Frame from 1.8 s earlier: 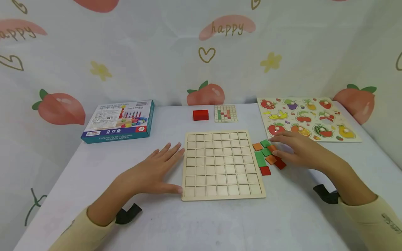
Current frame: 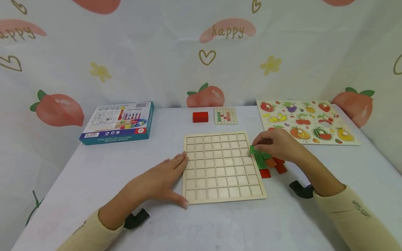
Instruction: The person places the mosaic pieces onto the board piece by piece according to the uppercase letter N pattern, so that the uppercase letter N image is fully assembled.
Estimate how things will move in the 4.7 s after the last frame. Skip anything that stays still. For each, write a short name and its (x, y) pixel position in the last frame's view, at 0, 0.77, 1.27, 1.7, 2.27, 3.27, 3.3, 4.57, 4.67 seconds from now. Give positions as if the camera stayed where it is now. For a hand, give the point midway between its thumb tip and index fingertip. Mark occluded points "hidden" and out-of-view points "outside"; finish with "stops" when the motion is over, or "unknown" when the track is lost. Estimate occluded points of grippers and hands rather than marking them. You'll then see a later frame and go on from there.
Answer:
green square tile: (254, 149) (227, 154) (213, 151) (202, 150) (200, 153) stops
right hand: (253, 149) (226, 152) (213, 150) (202, 149) (199, 151) (232, 151) (235, 151) (265, 156) (266, 156)

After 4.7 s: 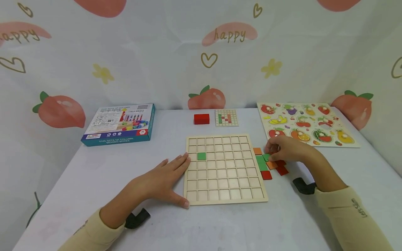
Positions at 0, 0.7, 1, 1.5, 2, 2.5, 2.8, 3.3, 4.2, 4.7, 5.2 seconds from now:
green square tile: (267, 158) (268, 157) (268, 158) (254, 157) (233, 158) (216, 159) (209, 160) (201, 162) stops
right hand: (267, 158) (268, 158) (269, 157) (256, 156) (233, 157) (216, 158) (209, 158) (202, 160) (201, 164) (217, 160) (256, 163)

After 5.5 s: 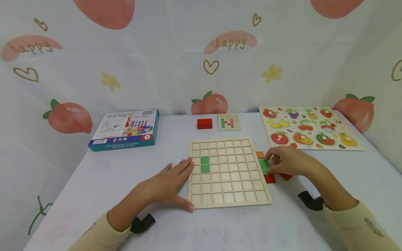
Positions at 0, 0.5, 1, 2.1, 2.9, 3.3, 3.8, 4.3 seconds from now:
green square tile: (263, 163) (263, 163) (265, 165) (259, 165) (231, 168) (215, 172) (206, 175) (205, 178)
right hand: (265, 169) (264, 168) (266, 167) (259, 165) (232, 168) (216, 171) (206, 174) (204, 178)

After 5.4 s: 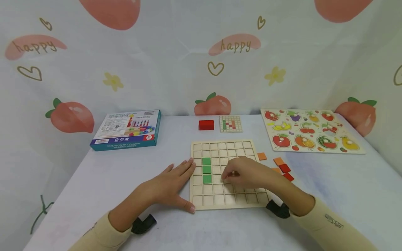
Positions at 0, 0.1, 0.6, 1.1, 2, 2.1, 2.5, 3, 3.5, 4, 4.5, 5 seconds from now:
green square tile: hidden hidden (268, 175) (268, 174) (264, 173) (262, 173) (250, 174) (234, 176) (219, 180) (209, 185) (207, 189) (207, 189)
right hand: (223, 182) (231, 183) (266, 181) (267, 180) (263, 174) (261, 175) (249, 176) (234, 177) (218, 181) (208, 187) (206, 189) (206, 190)

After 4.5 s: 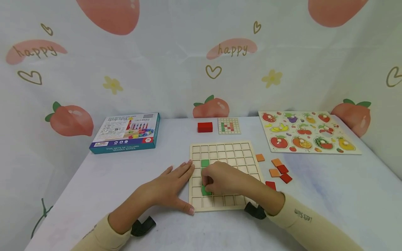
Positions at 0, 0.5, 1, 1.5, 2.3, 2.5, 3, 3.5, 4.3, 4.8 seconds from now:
red square tile: (271, 185) (271, 185) (271, 185) (271, 185) (269, 186) (269, 186) (270, 185) (264, 178) (238, 171) (223, 168)
right hand: (205, 190) (205, 192) (211, 186) (256, 173) (268, 190) (268, 189) (270, 186) (263, 179) (238, 171) (223, 168)

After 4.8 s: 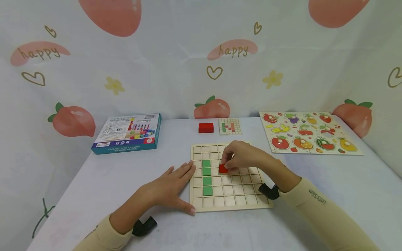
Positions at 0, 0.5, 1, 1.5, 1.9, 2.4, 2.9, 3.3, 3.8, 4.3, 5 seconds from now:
red square tile: (224, 169) (216, 170) stops
red square tile: (287, 180) (287, 180) (287, 180) (287, 180) (287, 180) (285, 178) (289, 179) (291, 183) (284, 184) (271, 181) (246, 176)
right hand: (224, 168) (216, 169) (216, 170) (224, 169) (252, 171) (286, 182) (290, 182) (291, 186) (283, 190) (269, 181) (244, 176)

